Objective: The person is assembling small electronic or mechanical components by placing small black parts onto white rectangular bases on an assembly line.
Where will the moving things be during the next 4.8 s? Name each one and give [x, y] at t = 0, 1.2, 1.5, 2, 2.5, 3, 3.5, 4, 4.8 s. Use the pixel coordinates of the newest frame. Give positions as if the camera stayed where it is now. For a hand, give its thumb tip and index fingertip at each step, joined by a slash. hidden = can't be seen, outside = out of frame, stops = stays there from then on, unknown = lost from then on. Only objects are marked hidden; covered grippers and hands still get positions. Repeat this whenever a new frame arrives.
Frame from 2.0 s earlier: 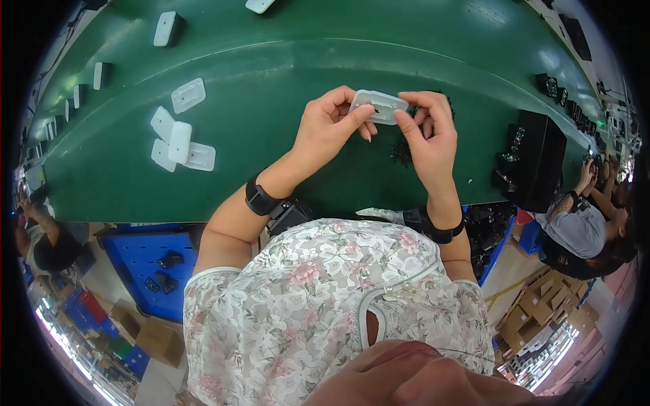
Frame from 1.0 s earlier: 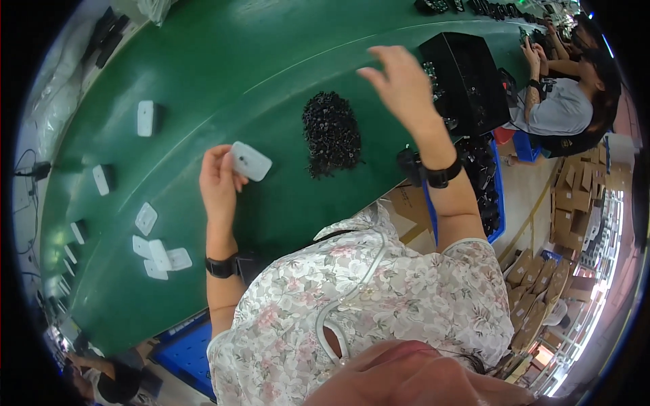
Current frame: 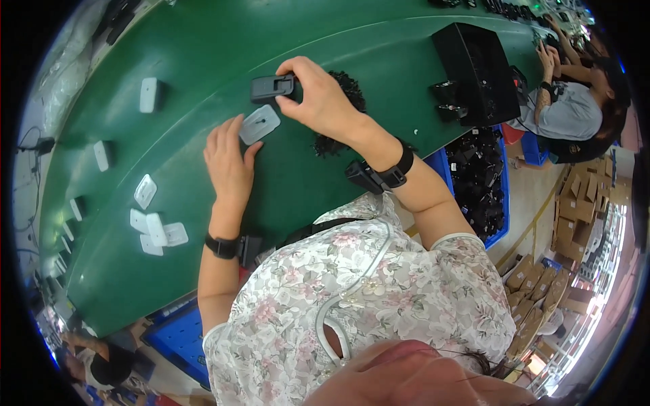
white rectangular cover: [259, 124] [260, 120] [261, 119] [273, 121] [276, 123] [277, 121] hidden hidden [268, 148]
black housing with circuit board: [274, 88] [264, 120] [254, 107] [261, 109] [269, 111] [270, 109] [264, 137] [268, 136] [275, 97]
left hand: [248, 141]/[236, 116] [256, 138]/[248, 113] [256, 122]/[250, 112] [265, 124]/[262, 119] [268, 126]/[262, 119] [270, 126]/[262, 116] [266, 156]/[245, 119] [275, 151]/[250, 114] [268, 160]/[253, 132]
right hand: [277, 100]/[278, 71] [269, 112]/[251, 96] [266, 111]/[254, 95] [279, 116]/[271, 101] [281, 118]/[271, 103] [288, 114]/[276, 102] [282, 138]/[263, 117] [286, 138]/[270, 121] [285, 127]/[279, 118]

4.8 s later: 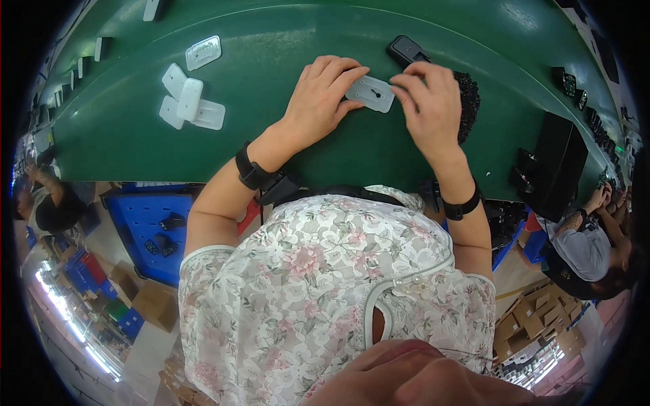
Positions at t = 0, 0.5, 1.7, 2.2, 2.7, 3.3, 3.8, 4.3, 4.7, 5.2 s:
white rectangular cover: [370, 93] [369, 94] hidden [366, 90] [348, 98] hidden hidden hidden [374, 85] [375, 102]
black housing with circuit board: [522, 181] [522, 181] [524, 185] [502, 164] [362, 99] [365, 99] [368, 98] [372, 102] [371, 70] [374, 86]
right hand: [399, 87]/[402, 76] [383, 98]/[384, 92] [514, 177]/[533, 186] [498, 172]/[511, 142] [382, 108]/[374, 85] [380, 114]/[370, 91] [379, 112]/[368, 86] [376, 116]/[367, 91] [392, 87]/[387, 58] [384, 102]/[384, 75]

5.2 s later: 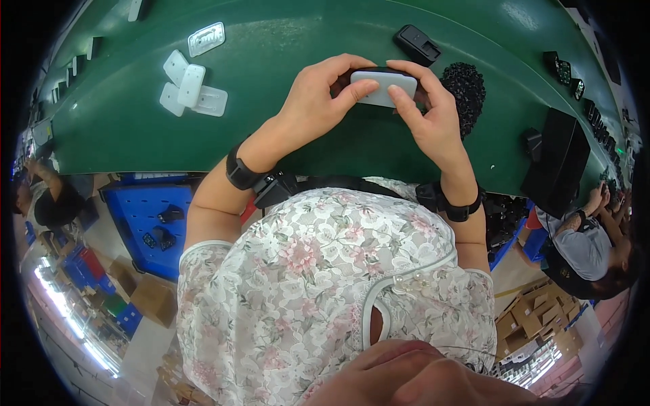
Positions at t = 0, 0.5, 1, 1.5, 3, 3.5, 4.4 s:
white rectangular cover: [383, 88] [394, 59] outside outside hidden hidden hidden
white rectangular cover: [206, 39] [206, 39] [206, 39] [208, 35] [402, 104] [409, 77] [406, 87]
left hand: [375, 85]/[369, 67] [381, 51]/[377, 36] outside [226, 31]/[218, 14] [407, 85]/[410, 71] [393, 80]/[399, 71] [393, 87]/[394, 87]
right hand: [392, 89]/[391, 63] [419, 78]/[425, 48] [472, 113]/[481, 100] [481, 104]/[483, 103] [421, 83]/[420, 79] [414, 83]/[420, 84] [405, 93]/[420, 78]

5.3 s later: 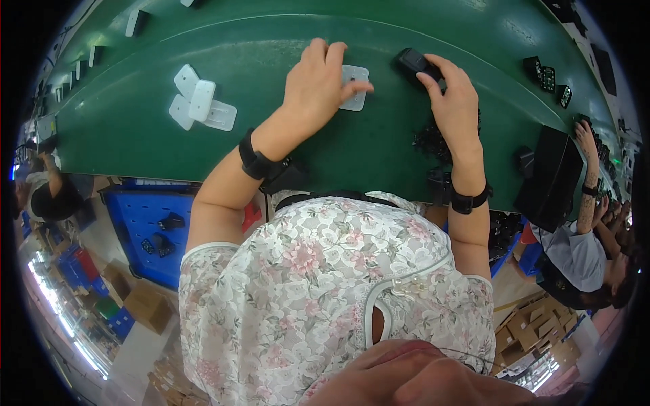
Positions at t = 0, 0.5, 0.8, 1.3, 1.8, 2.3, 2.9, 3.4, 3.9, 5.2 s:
white rectangular cover: [351, 87] hidden hidden hidden hidden hidden hidden [395, 88] [391, 99] [379, 118]
black housing with circuit board: [418, 68] [373, 87] [369, 88] [371, 88] [372, 87] [372, 89] [392, 83] [395, 74] hidden [395, 108]
left hand: [356, 77]/[347, 52] [337, 85]/[359, 56] [330, 86]/[371, 70] [327, 89]/[371, 71] [336, 85]/[372, 68] [337, 82]/[375, 68] [373, 87]/[388, 57] [387, 88]/[381, 75] [388, 97]/[375, 86] [366, 81]/[386, 73]
right hand: [419, 76]/[428, 58] [382, 95]/[385, 76] [377, 98]/[382, 79] [376, 99]/[379, 80] [376, 98]/[381, 80] [382, 94]/[385, 80] [402, 81]/[403, 66] [401, 91]/[406, 68] [401, 101]/[397, 78] [391, 137]/[408, 104]

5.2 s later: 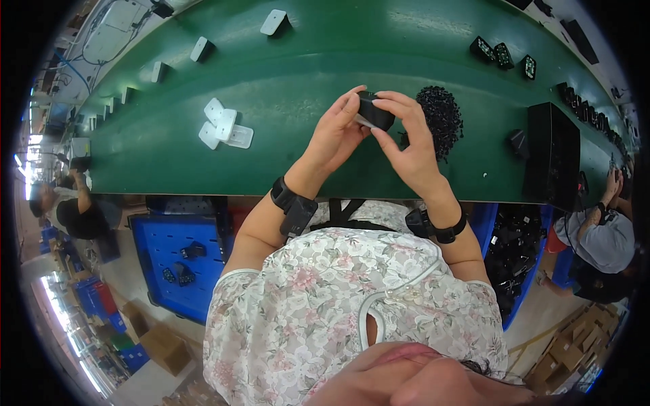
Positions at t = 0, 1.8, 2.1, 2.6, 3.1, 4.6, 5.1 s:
white rectangular cover: [366, 122] [300, 113] stops
black housing with circuit board: [375, 110] [513, 41] hidden hidden [525, 15] hidden hidden
left hand: [348, 92]/[368, 89] [450, 44]/[437, 14] [502, 100]/[506, 85] [382, 46]/[383, 21] [353, 65]/[348, 39] [306, 225]/[317, 224] [298, 266]/[298, 260]
right hand: [374, 131]/[381, 100] [534, 47]/[516, 33] unknown

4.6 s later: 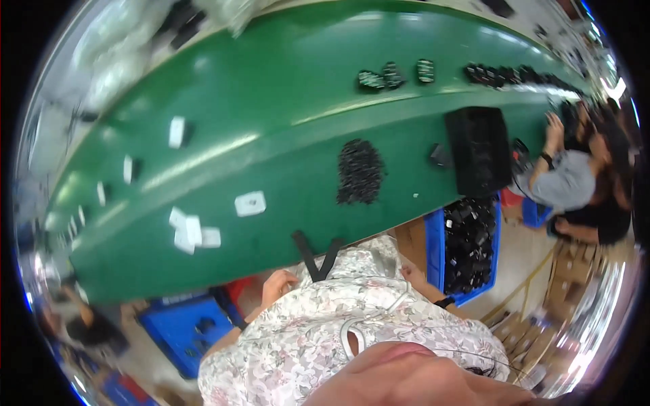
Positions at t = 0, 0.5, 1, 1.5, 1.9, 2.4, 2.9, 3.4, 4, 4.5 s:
white rectangular cover: [250, 204] [250, 204] [250, 204] [246, 198] [248, 191] [246, 194] [249, 194] [249, 194] [253, 188] [257, 183]
black housing with circuit board: [371, 80] [371, 80] [371, 80] [371, 80] [371, 80] [360, 81] [290, 206] [289, 178] [256, 184] [254, 168]
small black button part: [252, 204] [252, 204] [252, 204] [249, 196] [248, 194] [247, 191] [251, 192] [251, 192] hidden hidden
left hand: [287, 279]/[295, 276] [292, 302]/[290, 297] [246, 235]/[243, 219] [247, 207]/[238, 192] [250, 199]/[239, 185] [246, 202]/[237, 187] [298, 216]/[275, 192] [258, 209]/[239, 191] [247, 213]/[244, 189] [252, 181]/[245, 175]
right hand: [399, 270]/[397, 273] [379, 256]/[379, 255] [391, 264]/[390, 261] [417, 210]/[411, 201] [434, 96]/[437, 85] [366, 83]/[368, 59] [294, 202]/[283, 186] [301, 180]/[282, 171] [269, 179]/[248, 179] [263, 167]/[256, 158]

